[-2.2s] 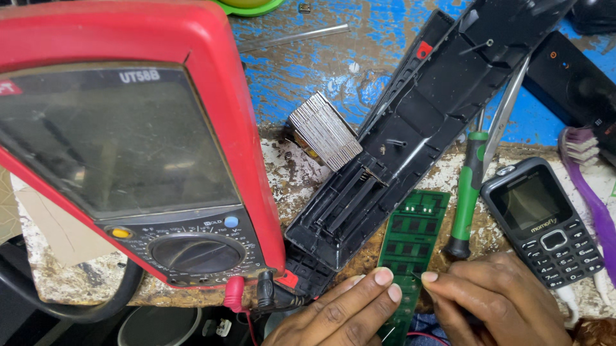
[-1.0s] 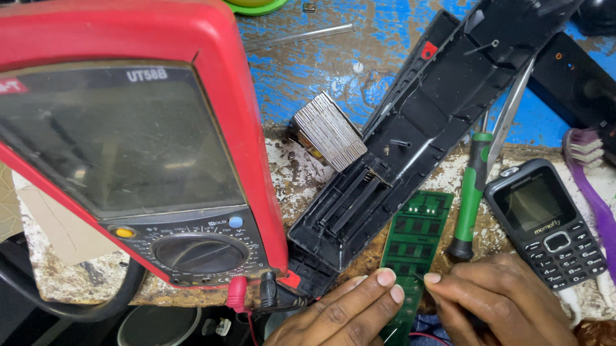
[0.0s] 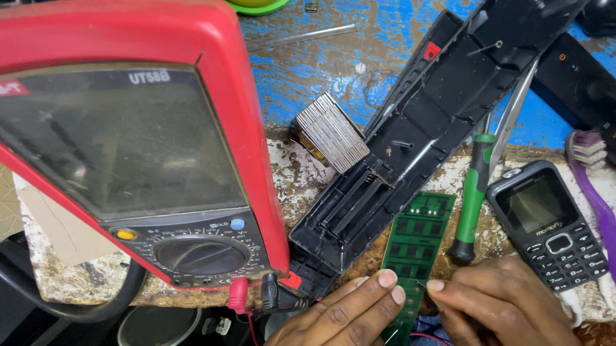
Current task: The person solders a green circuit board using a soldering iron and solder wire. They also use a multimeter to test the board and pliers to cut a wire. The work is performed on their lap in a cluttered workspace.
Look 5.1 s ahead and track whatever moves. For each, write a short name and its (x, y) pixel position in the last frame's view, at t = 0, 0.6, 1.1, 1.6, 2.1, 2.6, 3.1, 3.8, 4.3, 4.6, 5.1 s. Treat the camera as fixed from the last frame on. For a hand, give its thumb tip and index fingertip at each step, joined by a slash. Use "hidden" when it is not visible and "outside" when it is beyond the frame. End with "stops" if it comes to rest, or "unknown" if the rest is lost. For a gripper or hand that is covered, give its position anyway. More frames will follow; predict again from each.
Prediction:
green circuit board: (408, 278) (408, 279) (406, 279) (408, 279) (409, 278) (409, 279) (409, 279) (409, 280) (405, 291) (408, 291) (395, 303)
small metal blade: (423, 284) (437, 318) (442, 314) (436, 305) (423, 279) (422, 280) (421, 280) (422, 280) (426, 313) (448, 308) (486, 298)
left hand: (371, 335)/(400, 302) (382, 332)/(400, 301) (380, 331)/(400, 300) (380, 337)/(400, 300) (378, 342)/(402, 301) (380, 343)/(402, 301) (381, 343)/(401, 301) (381, 344)/(401, 301) outside outside outside
right hand: (434, 305)/(433, 287) (457, 325)/(431, 303) (462, 324)/(435, 299) (458, 329)/(449, 312) (441, 314)/(435, 284) (442, 322)/(435, 288) (441, 316)/(432, 287) (443, 319)/(433, 286) (444, 341)/(436, 328) (472, 281)/(470, 281) outside

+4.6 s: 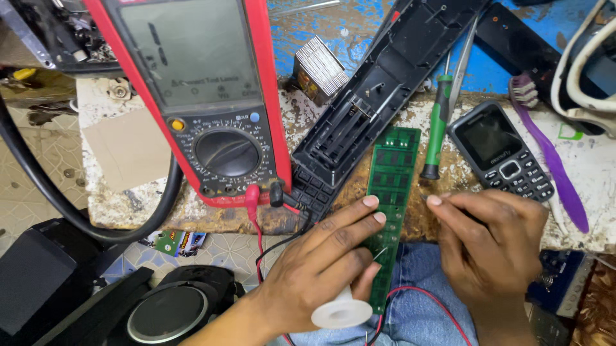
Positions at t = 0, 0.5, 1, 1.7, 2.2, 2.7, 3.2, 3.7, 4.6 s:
green circuit board: (387, 219) (373, 229) stops
white solder wire spool: (342, 311) (316, 306) (459, 274) (462, 214) stops
small metal blade: (417, 223) (447, 214) hidden hidden hidden hidden hidden hidden hidden
left hand: (379, 271)/(369, 267) (379, 298)/(345, 279) (505, 322)/(500, 267) (417, 112)/(445, 86) (452, 100)/(458, 97) outside outside outside outside
right hand: (438, 207)/(435, 205) (473, 282)/(474, 273) outside/(466, 343) outside/(476, 344) outside/(484, 345) outside outside outside outside

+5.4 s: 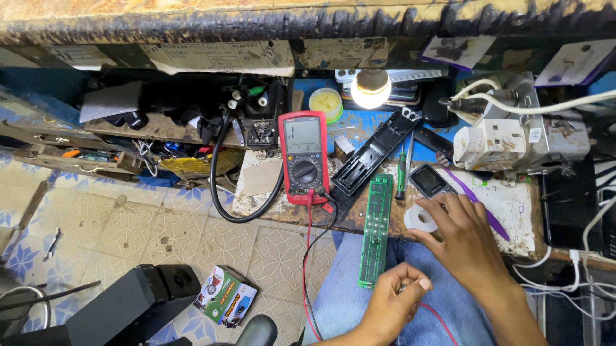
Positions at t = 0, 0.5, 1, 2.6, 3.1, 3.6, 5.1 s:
soldering iron: hidden hidden hidden hidden outside (502, 295) (496, 293)
small component with thin wire leads: (408, 282) (403, 279) (413, 297) (418, 295) (410, 278) (408, 268) (404, 266)
left hand: (434, 284)/(429, 288) (424, 285)/(422, 293) (440, 300)/(437, 310) (438, 288)/(438, 294) (426, 273)/(424, 278) (422, 264)/(422, 267) (417, 262)/(418, 266)
right hand: (414, 240)/(417, 206) (478, 262)/(467, 251) (460, 309)/(450, 294) unknown

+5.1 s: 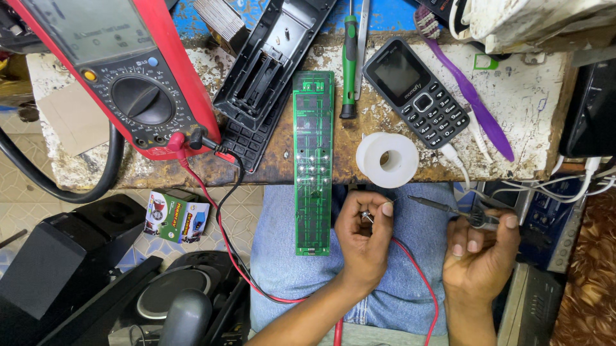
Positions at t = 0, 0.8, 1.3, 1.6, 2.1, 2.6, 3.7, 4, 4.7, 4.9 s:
soldering iron: (484, 221) (489, 223) (491, 236) (497, 250) (489, 246) (489, 246) (499, 246) (511, 254) (494, 232) (492, 232)
small component with thin wire leads: (368, 216) (368, 219) (366, 226) stops
right hand: (511, 224)/(497, 232) (514, 227)/(499, 230) (516, 251)/(502, 238) (515, 272)/(507, 255) (505, 269)/(503, 254) (505, 268)/(503, 254) (518, 271)/(511, 253) (523, 280)/(521, 257) (519, 237)/(516, 244) (517, 236)/(514, 244)

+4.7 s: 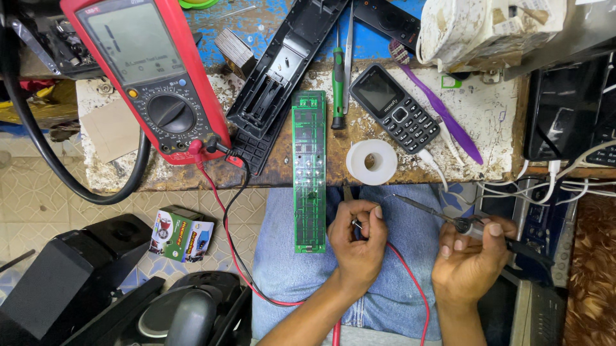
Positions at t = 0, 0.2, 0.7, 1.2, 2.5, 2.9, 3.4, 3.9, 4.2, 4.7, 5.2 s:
soldering iron: (472, 228) (470, 228) (469, 228) (469, 227) (474, 229) (535, 244) hidden outside (503, 231) (435, 194) (392, 145)
small component with thin wire leads: (357, 224) (357, 223) (357, 224) (356, 223) (359, 229) (398, 250) hidden hidden hidden hidden hidden
left hand: (376, 214)/(377, 216) (376, 213)/(377, 215) (376, 214)/(377, 216) (375, 213)/(375, 215) (379, 222)/(379, 224) (393, 261)/(394, 263) (285, 304)/(286, 301) (275, 206)/(277, 208) (298, 178)/(295, 177) (320, 184)/(315, 186) (379, 271)/(372, 276)
right hand: (493, 231)/(492, 238) (492, 230)/(491, 238) (493, 229)/(490, 236) (492, 228)/(493, 234) (494, 229)/(485, 238) (573, 270)/(549, 248) unknown

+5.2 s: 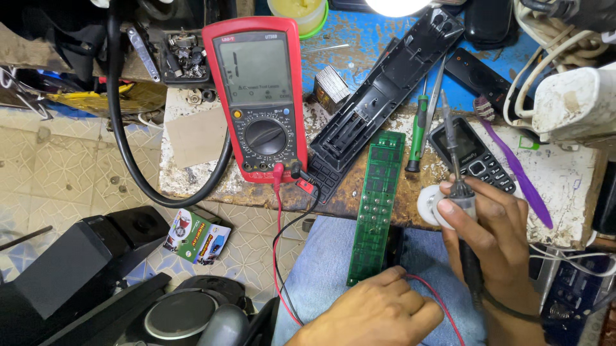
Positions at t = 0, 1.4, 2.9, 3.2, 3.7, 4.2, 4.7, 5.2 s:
green circuit board: (375, 210) (364, 206) (367, 197) (368, 198) (368, 196) (368, 192) (370, 195) (373, 195)
soldering iron: (463, 204) (410, 190) (408, 182) (405, 182) (404, 186) (406, 188) (451, 180) (429, 179)
left hand: (424, 319)/(418, 323) (374, 230)/(373, 228) (374, 219)/(374, 219) (376, 219)/(377, 217) (380, 230)/(379, 228) (381, 221)/(380, 214) (378, 215)/(379, 213) (380, 214)/(381, 211)
right hand: (449, 224)/(446, 213) (397, 215)/(398, 203) (390, 208)/(397, 199) (386, 208)/(394, 197) (390, 212)/(391, 200) (390, 218)/(393, 205) (410, 210)/(415, 199) (396, 212)/(399, 205)

